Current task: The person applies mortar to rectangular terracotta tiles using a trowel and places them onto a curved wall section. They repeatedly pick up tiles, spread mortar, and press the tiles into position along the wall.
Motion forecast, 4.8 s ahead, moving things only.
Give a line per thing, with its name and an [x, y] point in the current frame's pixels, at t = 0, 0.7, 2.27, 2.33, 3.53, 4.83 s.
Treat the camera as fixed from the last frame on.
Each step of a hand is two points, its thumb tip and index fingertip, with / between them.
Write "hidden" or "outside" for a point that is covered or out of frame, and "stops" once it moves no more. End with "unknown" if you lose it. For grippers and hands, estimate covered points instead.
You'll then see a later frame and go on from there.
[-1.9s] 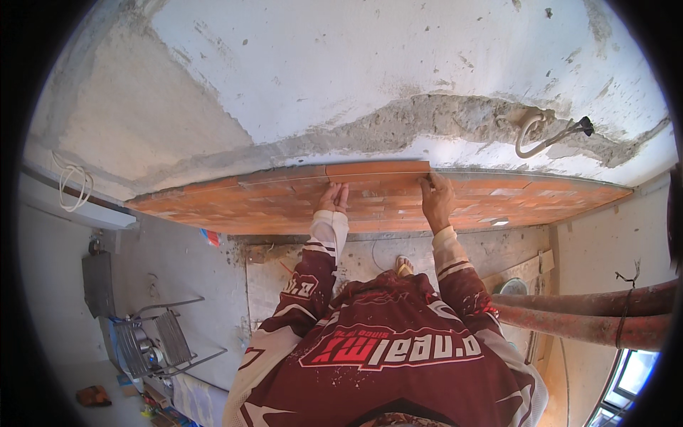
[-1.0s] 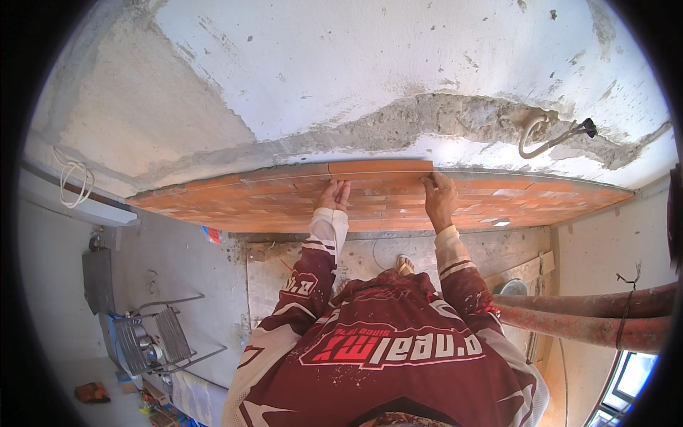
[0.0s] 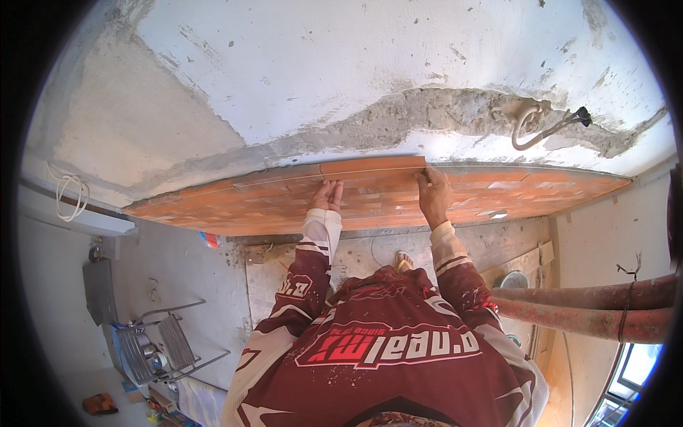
rectangular terracotta tile: [372, 165] [385, 172] [334, 379] [338, 383] [339, 359] [340, 366]
wooden-handled trowel: hidden hidden [320, 304] [322, 307] [333, 285] [318, 286]
left hand: [326, 181]/[327, 180] [335, 181]/[340, 185] [338, 387]/[341, 385] [339, 385]/[343, 383] [345, 372]/[349, 368] [345, 377]/[348, 374]
right hand: [419, 175]/[421, 169] [432, 184]/[432, 181] [319, 319]/[324, 318] [322, 318]/[325, 320] [335, 293]/[340, 293] [321, 283]/[325, 281]

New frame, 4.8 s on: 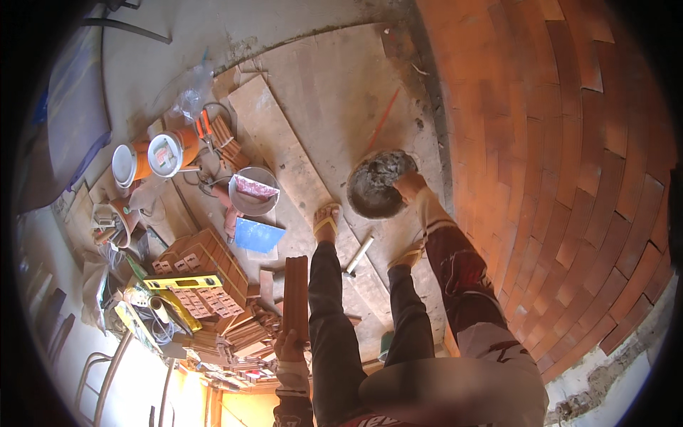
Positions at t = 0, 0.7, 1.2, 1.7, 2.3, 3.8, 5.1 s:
rectangular terracotta tile: [296, 299] [308, 292] [331, 293] [318, 289] [320, 286] [325, 288] [319, 284]
wooden-handled trowel: [391, 177] [380, 195] [375, 200] [396, 183] [407, 206] [404, 189] [387, 192]
left hand: [293, 329]/[293, 320] [303, 324]/[301, 312] [321, 320]/[320, 311] [312, 317]/[312, 310] [315, 313]/[315, 305] [319, 310]/[320, 304] [313, 311]/[317, 305]
right hand: [401, 187]/[405, 190] [386, 216]/[387, 208] [381, 219]/[382, 214] [399, 189]/[401, 192] [408, 232]/[412, 227] [409, 210]/[410, 210] [390, 209]/[390, 206]

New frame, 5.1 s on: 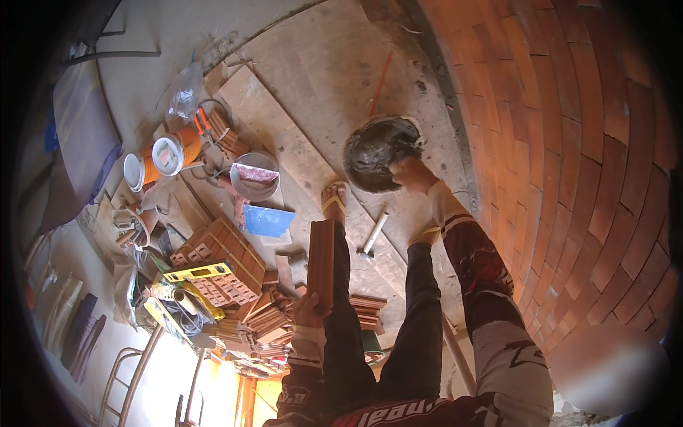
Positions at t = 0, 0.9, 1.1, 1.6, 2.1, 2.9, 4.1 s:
rectangular terracotta tile: [320, 265] [333, 255] [337, 246] [329, 260] [337, 260] [314, 256] [340, 206]
wooden-handled trowel: [391, 162] [400, 175] [398, 175] [386, 190] [414, 192] [385, 173] [390, 182]
left hand: [313, 294]/[319, 288] [323, 282]/[327, 275] [327, 270]/[328, 262] [319, 285]/[322, 279] [328, 288]/[332, 281] [306, 282]/[313, 279] [338, 234]/[333, 226]
right hand: [395, 180]/[396, 177] [401, 210]/[405, 189] [400, 211]/[407, 190] [390, 221]/[394, 214] [421, 233]/[425, 219] [390, 186]/[393, 196] [401, 208]/[399, 211]

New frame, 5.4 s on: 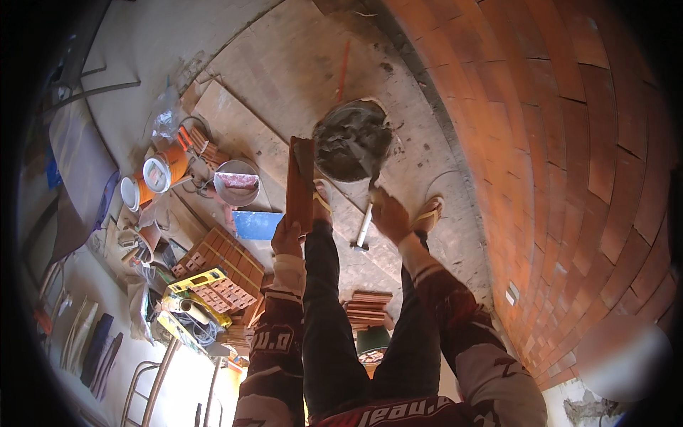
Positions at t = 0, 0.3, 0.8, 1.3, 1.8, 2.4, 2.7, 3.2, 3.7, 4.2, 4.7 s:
rectangular terracotta tile: [300, 186] [297, 203] [297, 205] [303, 185] [331, 169] [293, 184] [289, 206] [294, 192] [326, 165] [302, 169] [295, 203]
wooden-handled trowel: [371, 170] [351, 158] [342, 162] [356, 172] [355, 183] [364, 163] [336, 161] [347, 170] [355, 187] [372, 179] [355, 157]
left hand: [295, 222]/[291, 213] [292, 241]/[288, 230] [291, 236]/[291, 228] [298, 213]/[297, 206] [323, 193]/[321, 186] [288, 218]/[285, 209] [285, 238]/[283, 229] [290, 220]/[290, 213] [322, 186]/[322, 179] [293, 201]/[293, 193] [286, 234]/[287, 227]
right hand: [375, 204]/[379, 188] [356, 174]/[357, 171] [353, 180]/[351, 178] [372, 197]/[370, 199] [365, 224]/[369, 203] [372, 196]/[375, 180] [345, 177]/[347, 177] [358, 194]/[355, 190] [359, 231]/[365, 212] [384, 222]/[386, 204] [365, 171]/[365, 167]

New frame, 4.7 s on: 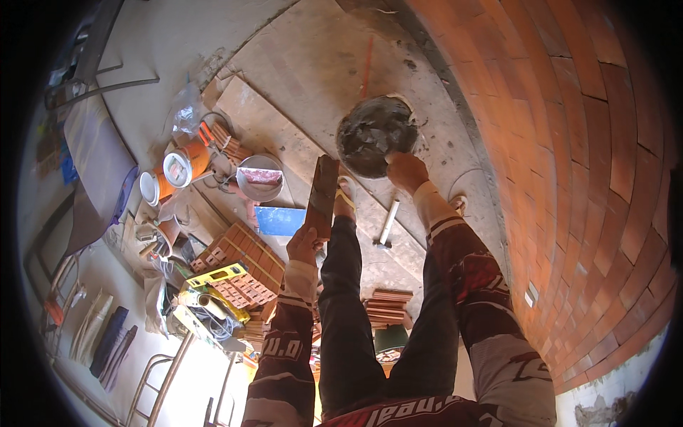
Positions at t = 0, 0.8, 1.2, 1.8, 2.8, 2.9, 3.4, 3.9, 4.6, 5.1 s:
rectangular terracotta tile: [321, 197] [328, 183] [363, 155] [342, 160] [349, 166] [345, 165] [351, 167] [357, 165] [346, 172] [322, 190]
wooden-handled trowel: [382, 153] [384, 170] [379, 187] [413, 175] [393, 188] [391, 192] [408, 171] [400, 189] [391, 214] [384, 150]
left hand: [312, 228]/[313, 222] [322, 211]/[323, 202] [349, 181]/[353, 174] [324, 200]/[323, 186] [333, 197]/[330, 187] [330, 194]/[329, 184] [332, 199]/[334, 187] [341, 192]/[342, 182] [331, 194]/[336, 184] [312, 218]/[312, 210]
right hand: [392, 167]/[391, 163] [406, 205]/[402, 190] [388, 230]/[393, 211] [420, 226]/[425, 205] [415, 234]/[413, 209] [413, 240]/[412, 215] [426, 211]/[423, 194] [426, 229]/[419, 212] [417, 246]/[413, 228] [391, 167]/[394, 165]

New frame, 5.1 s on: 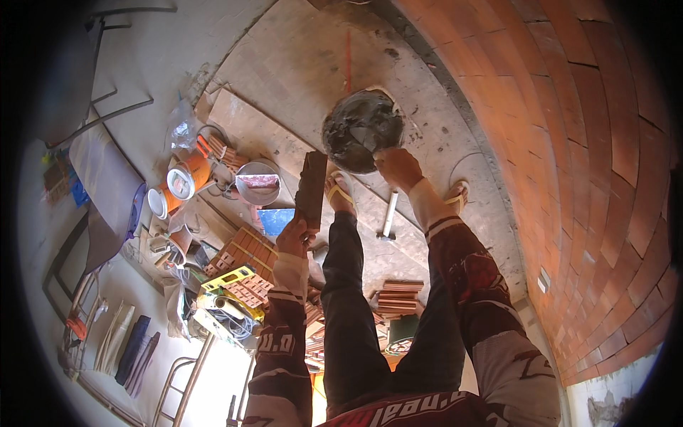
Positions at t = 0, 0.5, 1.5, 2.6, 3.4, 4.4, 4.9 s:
rectangular terracotta tile: [311, 192] [311, 204] [313, 207] [327, 171] [333, 168] [329, 194] [352, 205]
wooden-handled trowel: [369, 145] [361, 160] [360, 155] [385, 175] [407, 177] [387, 162] [389, 145]
left hand: [303, 221]/[304, 212] [302, 232]/[302, 223] [306, 233]/[308, 224] [316, 192]/[318, 181] [315, 211]/[316, 194] [307, 233]/[307, 218] [314, 262]/[319, 235]
right hand: [377, 161]/[381, 159] [378, 172]/[378, 173] [370, 161]/[380, 170] [400, 223]/[403, 201] [411, 231]/[420, 209] [399, 196]/[401, 179] [394, 154]/[393, 144]

